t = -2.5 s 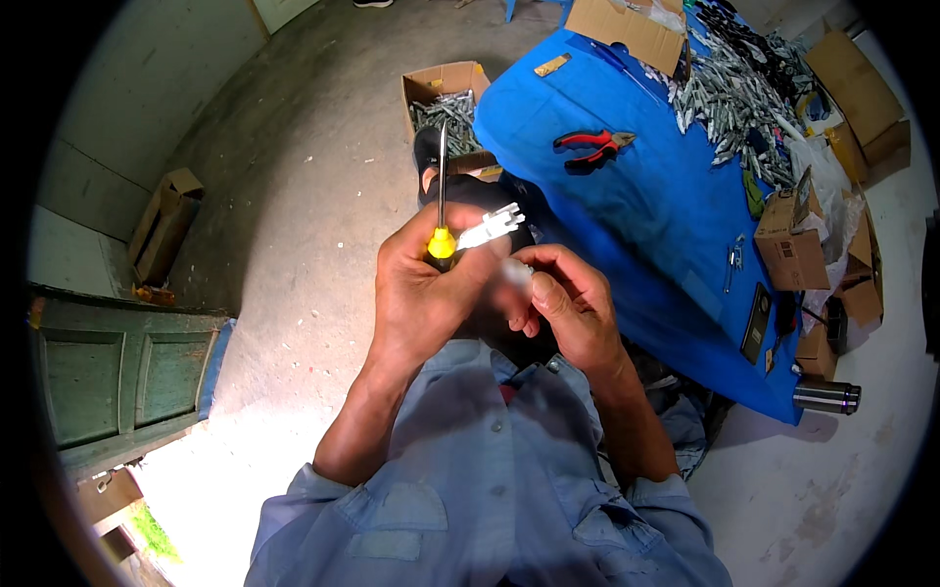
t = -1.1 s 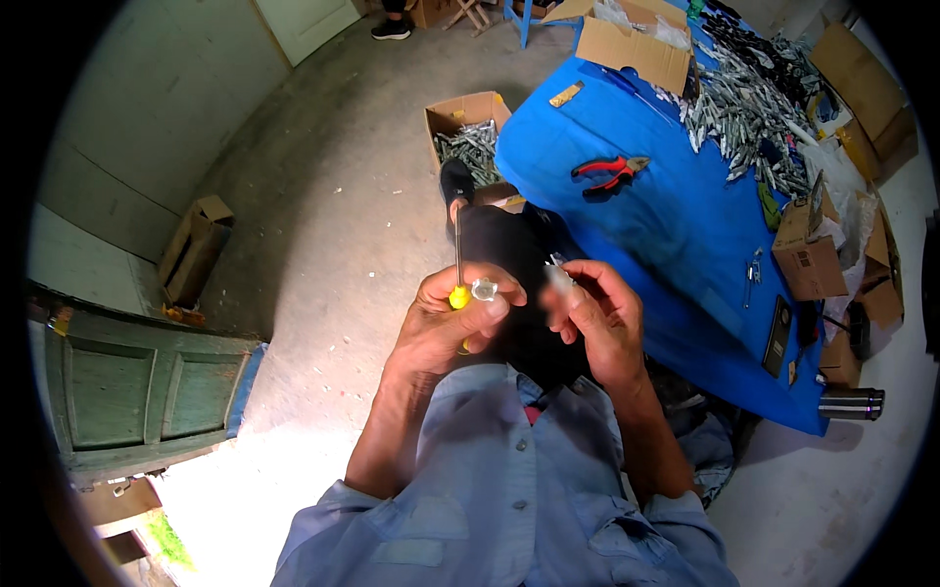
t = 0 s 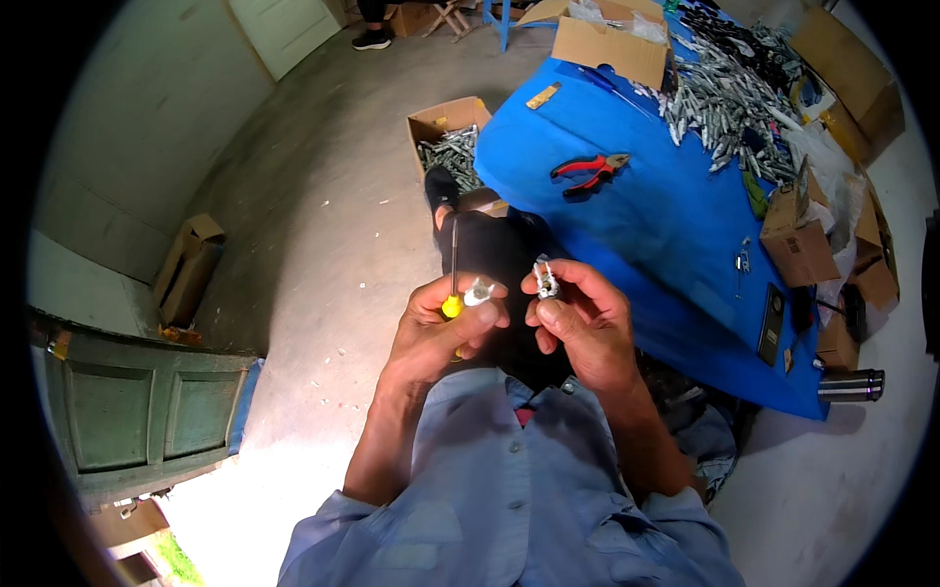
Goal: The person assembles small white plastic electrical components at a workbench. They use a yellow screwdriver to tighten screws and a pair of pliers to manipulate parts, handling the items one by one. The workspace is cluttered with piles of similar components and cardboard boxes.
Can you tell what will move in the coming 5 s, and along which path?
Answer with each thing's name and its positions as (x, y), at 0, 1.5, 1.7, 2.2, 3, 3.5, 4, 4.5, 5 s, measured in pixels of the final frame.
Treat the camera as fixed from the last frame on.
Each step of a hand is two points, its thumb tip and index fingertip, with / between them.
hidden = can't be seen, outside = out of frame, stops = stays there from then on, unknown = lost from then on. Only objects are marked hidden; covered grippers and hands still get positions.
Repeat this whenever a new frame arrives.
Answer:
yellow and black screwdriver: (454, 296) (461, 288) (490, 265) (620, 241) (616, 203) (601, 216) (604, 214) (645, 201) (642, 201)
white forked plastic component: (479, 292) (474, 277) (509, 260) (645, 238) (720, 260) (709, 262) (706, 261) (711, 261) (714, 255)
gray cylindrical component with two white prongs: (545, 279) (662, 229) stops
left hand: (493, 304)/(495, 292) (488, 290)/(490, 287) (518, 276)/(519, 273) (631, 254)/(625, 248) (619, 217)/(607, 203) (604, 230)/(592, 222) (606, 230)/(597, 215) (625, 230)/(634, 204) (611, 244)/(617, 223)
right hand: (541, 308)/(536, 268) (663, 232)/(665, 224) (662, 237)/(673, 226) (636, 254)/(641, 235) (709, 262)/(717, 261) (700, 266)/(707, 266) (698, 268)/(707, 264) (703, 268)/(713, 265) (667, 244)/(676, 238)

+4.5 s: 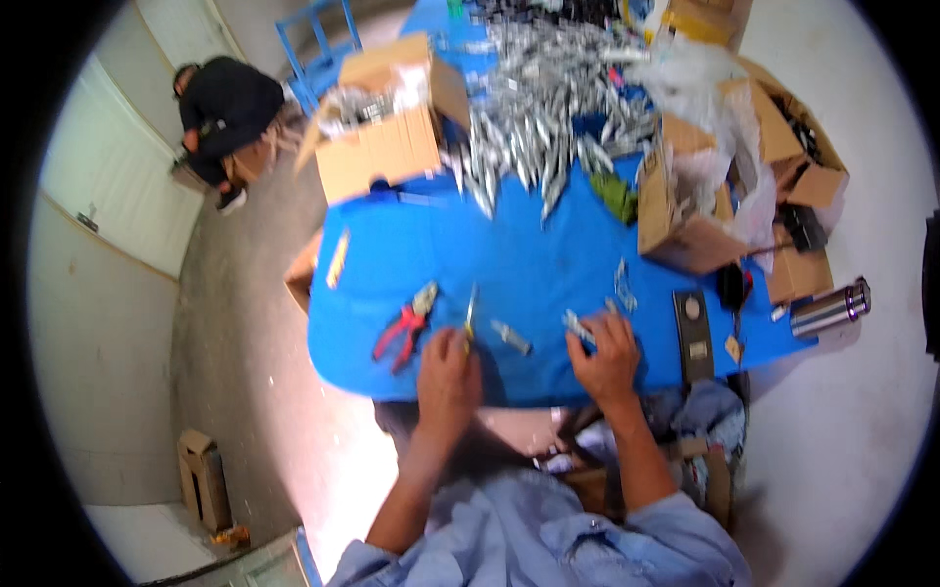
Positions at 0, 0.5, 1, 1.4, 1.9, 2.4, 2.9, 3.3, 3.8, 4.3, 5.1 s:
gray cylindrical component with two white prongs: (513, 338) (509, 337) (473, 354) (376, 409) (368, 420) (373, 420) (371, 424) (366, 418) (360, 423) (364, 427) (368, 442)
left hand: (469, 358)/(462, 333) (450, 400)/(443, 380) (424, 403)/(417, 386) (357, 396)/(370, 384) (337, 405)/(360, 402) (345, 412)/(369, 404) (348, 415)/(368, 404) (344, 418)/(356, 413) (336, 417)/(354, 415) (336, 412)/(357, 416) (330, 426)/(353, 422)
right hand: (577, 335)/(585, 327) (517, 348)/(524, 336) (482, 362)/(486, 351) (389, 417)/(387, 403) (386, 429)/(376, 411) (395, 425)/(381, 406) (390, 429)/(376, 401) (380, 427)/(368, 404) (372, 432)/(363, 409) (371, 434)/(362, 414) (381, 428)/(370, 443)

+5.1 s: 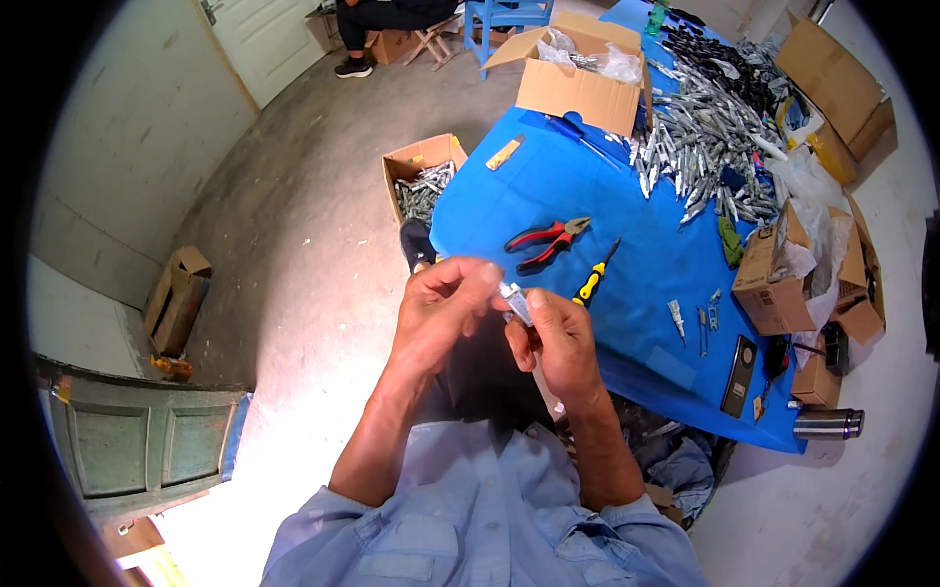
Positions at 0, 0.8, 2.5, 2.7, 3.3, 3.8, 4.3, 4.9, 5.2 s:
gray cylindrical component with two white prongs: (515, 302) (500, 306) (575, 294) (564, 292) (528, 339) (522, 365) (528, 396) (542, 394) (548, 392)
left hand: (489, 266)/(499, 279) (469, 276)/(485, 299) unknown
right hand: (537, 295)/(502, 310) (523, 304)/(495, 312) (580, 308)/(568, 288) (570, 310)/(561, 288) (529, 358)/(522, 330) (532, 379)/(511, 352) (536, 409)/(520, 376) (552, 406)/(536, 377) (553, 406)/(547, 375)

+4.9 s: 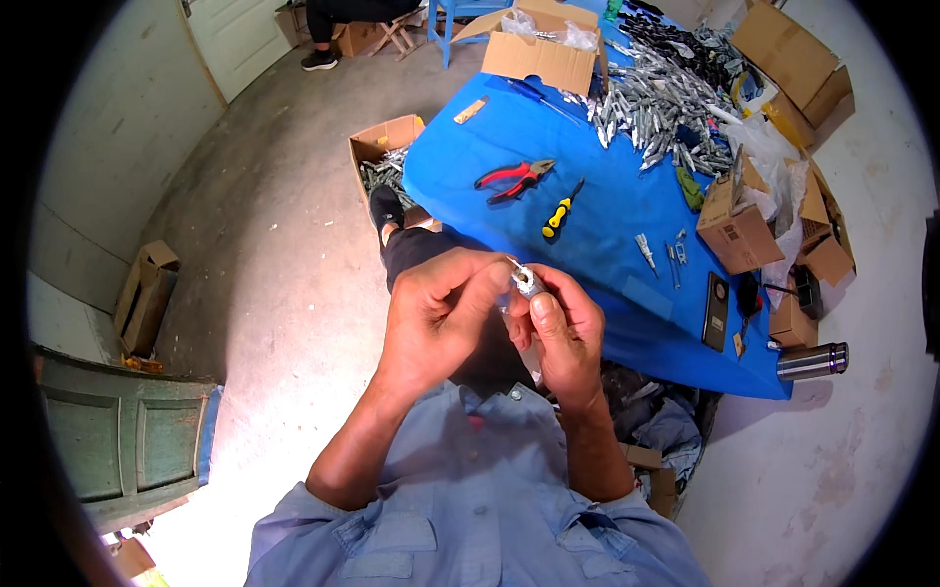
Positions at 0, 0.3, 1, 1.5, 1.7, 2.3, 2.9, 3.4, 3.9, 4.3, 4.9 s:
yellow and black screwdriver: (564, 207) (564, 207) (564, 207) (564, 207) (564, 207) (564, 207) (564, 207) (564, 207) (564, 207) (564, 207) (561, 236)
gray cylindrical component with two white prongs: (526, 282) (532, 283) (531, 289) (530, 288) (531, 289) (523, 288) (514, 295) (529, 259) (622, 215) (607, 195) (609, 218)
left hand: (504, 274)/(514, 277) (501, 278)/(507, 271) (500, 284)/(510, 275) (491, 285)/(502, 279) (494, 283)/(506, 280) (485, 271)/(501, 283) (493, 281)/(504, 286) (477, 251)/(475, 248) (504, 213)/(497, 198) (568, 237)/(553, 208) (549, 253)/(550, 235)
right hand: (537, 298)/(517, 273) (538, 300)/(528, 272) (531, 307)/(526, 270) (532, 299)/(527, 269) (542, 297)/(521, 278) (549, 286)/(515, 284) (527, 302)/(507, 287) (526, 277)/(524, 262) (623, 218)/(609, 216) (611, 198)/(601, 196) (613, 223)/(604, 217)

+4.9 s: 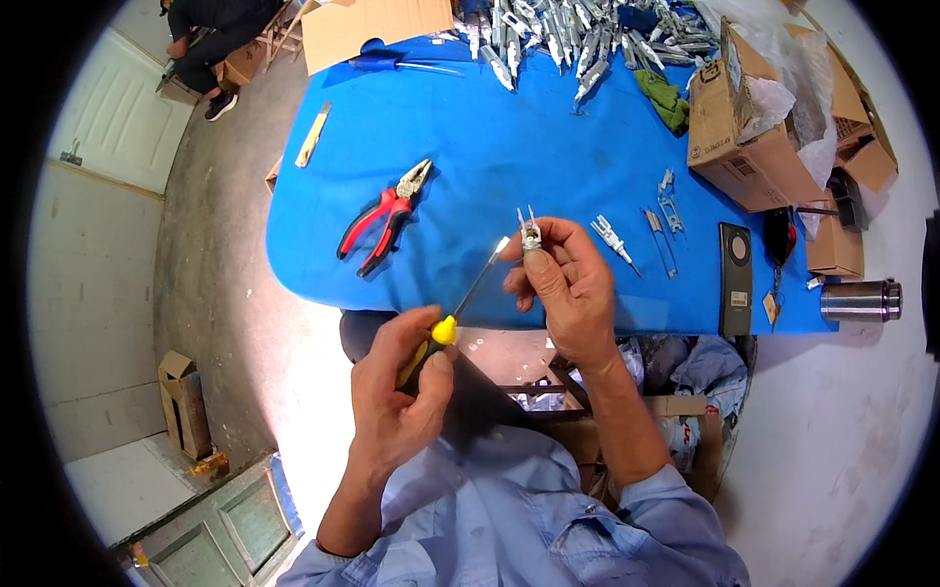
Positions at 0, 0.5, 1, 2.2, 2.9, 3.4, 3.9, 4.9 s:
yellow and black screwdriver: (449, 321) (428, 388) (396, 413) (399, 417) (420, 413) (387, 417) (400, 410) (405, 411)
gray cylindrical component with two white prongs: (530, 236) (510, 309) (462, 324) (448, 331) (461, 329) (443, 331) (446, 326) (454, 327)
left hand: (439, 354)/(437, 319) (422, 409)/(421, 378) (392, 429)/(397, 394) (398, 436)/(399, 403) (420, 427)/(422, 394) (382, 426)/(399, 401) (401, 425)/(403, 398) (409, 427)/(403, 399)
right hand: (536, 249)/(524, 233) (528, 310)/(492, 293) (473, 335)/(445, 318) (452, 350)/(436, 326) (460, 349)/(442, 323) (442, 353)/(427, 328) (447, 340)/(427, 327) (458, 337)/(434, 336)

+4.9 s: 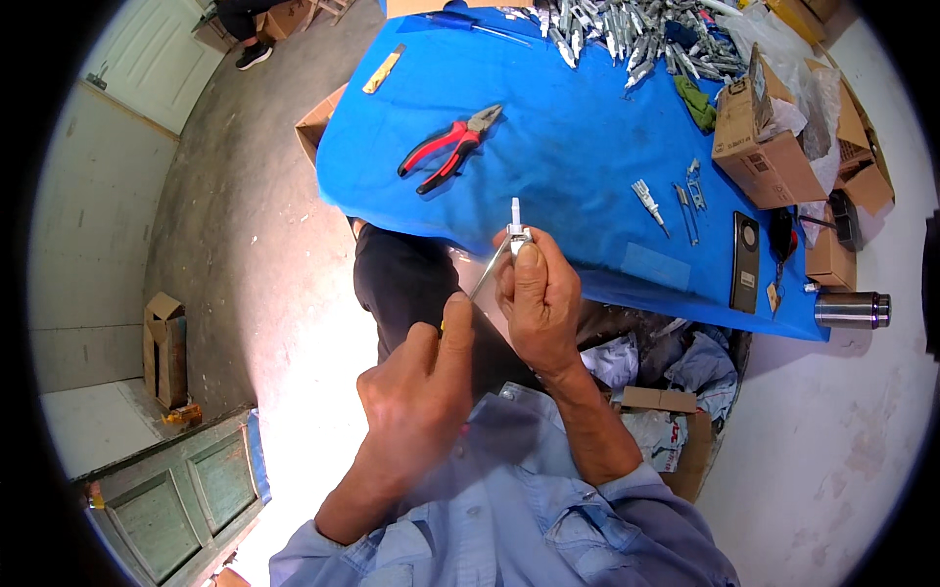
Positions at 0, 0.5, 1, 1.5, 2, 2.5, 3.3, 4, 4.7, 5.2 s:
yellow and black screwdriver: (460, 313) (461, 307) (440, 306) (433, 316) (442, 332) (417, 332) (420, 333) (416, 331) (432, 326) (431, 323)
gray cylindrical component with two white prongs: (519, 238) (524, 239) (507, 238) (497, 247) (497, 268) (509, 261) (503, 263) (498, 263) (497, 261) (498, 269)
left hand: (452, 340)/(459, 300) (463, 325)/(461, 295) (439, 317)/(448, 295) (431, 329)/(444, 310) (446, 337)/(458, 317) (422, 340)/(427, 322) (433, 351)/(428, 321) (424, 346)/(421, 323) (438, 345)/(441, 308) (436, 342)/(442, 306)
right hand: (523, 245)/(495, 247) (531, 242)/(499, 249) (500, 254)/(492, 238) (490, 270)/(482, 249) (479, 290)/(478, 263) (492, 280)/(503, 250) (485, 279)/(497, 249) (484, 280)/(489, 251) (485, 280)/(491, 249) (493, 284)/(498, 252)

